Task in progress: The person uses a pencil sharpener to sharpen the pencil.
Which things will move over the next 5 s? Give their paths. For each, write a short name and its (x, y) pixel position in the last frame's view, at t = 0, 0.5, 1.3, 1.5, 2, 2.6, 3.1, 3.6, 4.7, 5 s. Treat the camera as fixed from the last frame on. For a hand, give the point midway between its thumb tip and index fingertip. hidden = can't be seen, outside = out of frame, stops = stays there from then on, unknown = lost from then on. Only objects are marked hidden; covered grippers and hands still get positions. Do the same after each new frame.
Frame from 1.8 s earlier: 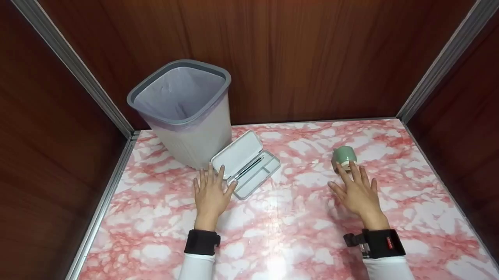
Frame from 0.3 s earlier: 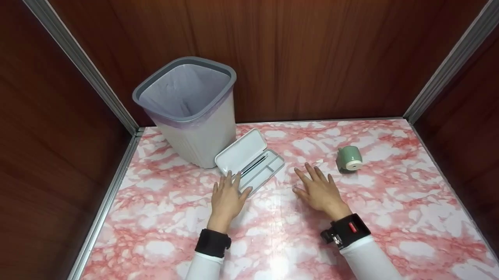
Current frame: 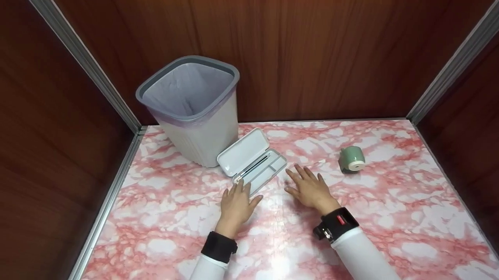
light gray pencil case: (252, 163) (252, 163) (252, 163) (253, 163) (252, 165) (251, 171) (251, 176) stops
left hand: (259, 187) (262, 196) (262, 197) (261, 198) (254, 199) (246, 202) (240, 201) (239, 200) (255, 186) (255, 188)
right hand: (290, 176) (282, 177) (278, 177) (277, 179) (272, 188) (265, 199) (263, 206) (264, 204) (334, 155) (349, 149)

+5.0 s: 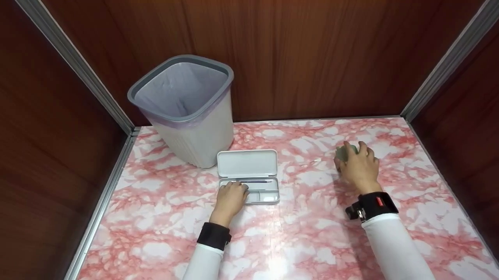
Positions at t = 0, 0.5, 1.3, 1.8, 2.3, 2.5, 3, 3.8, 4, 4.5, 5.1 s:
green pencil sharpener: (346, 156) (346, 157) (346, 157) (346, 157) (344, 158) (342, 159) (333, 164) (307, 178) (305, 180) (305, 183) (307, 184)
teal pencil: (249, 183) (249, 183) (249, 181) (247, 186) (247, 186) (246, 187) (246, 187) (248, 191) (249, 193) (253, 194) (257, 193)
left hand: (251, 188) (250, 187) (250, 190) (250, 189) (247, 186) (248, 186) (249, 184) (258, 186) (259, 189) (260, 190) (262, 192)
right hand: (344, 148) (344, 148) (346, 149) (346, 149) (345, 150) (343, 151) (335, 157) (306, 171) (304, 173) (309, 181) (317, 180)

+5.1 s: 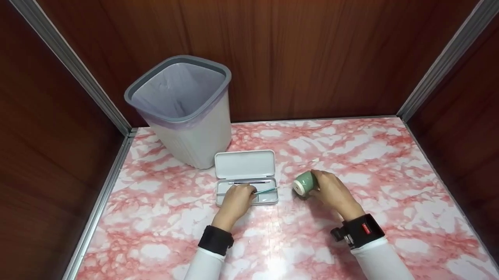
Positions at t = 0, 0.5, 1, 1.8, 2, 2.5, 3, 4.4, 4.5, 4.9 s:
green pencil sharpener: (305, 184) (304, 185) (303, 186) (300, 191) stops
teal pencil: (257, 193) (259, 193) (264, 193) (271, 194) (272, 194) (272, 192) (272, 192) (276, 191) stops
left hand: (260, 192) (263, 191) (268, 190) (272, 192) (274, 192) (272, 191) (271, 191) (278, 190) stops
right hand: (315, 180) (308, 181) (305, 182) (301, 187) (302, 187) (299, 190) stops

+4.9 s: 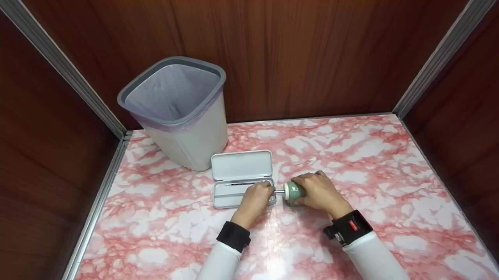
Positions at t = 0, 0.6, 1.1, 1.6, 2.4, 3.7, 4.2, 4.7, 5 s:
teal pencil: (275, 191) (276, 191) (276, 192) (276, 191) (272, 193) (260, 195) stops
left hand: (277, 190) (277, 190) (278, 190) (278, 191) (273, 191) (299, 189) (297, 183) stops
right hand: (296, 189) (296, 190) (296, 189) (296, 189) (292, 191) (313, 180) (313, 179) (311, 177) (310, 176)

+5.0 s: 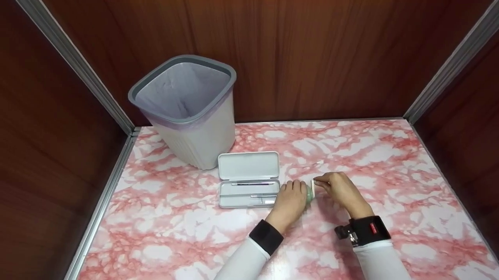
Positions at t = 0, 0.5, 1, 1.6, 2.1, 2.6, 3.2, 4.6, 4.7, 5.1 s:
right hand: (318, 179) (317, 179) (317, 180) (316, 187) (316, 196) (316, 202) (318, 206) (322, 206) (322, 206) (323, 202)

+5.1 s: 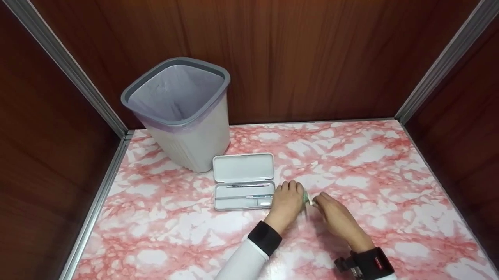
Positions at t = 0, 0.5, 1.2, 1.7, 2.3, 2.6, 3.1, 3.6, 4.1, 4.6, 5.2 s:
right hand: (318, 202) (318, 199) (319, 190) (316, 185) (313, 181) (312, 181) (310, 185) (311, 189) (311, 196) (314, 206) (318, 202)

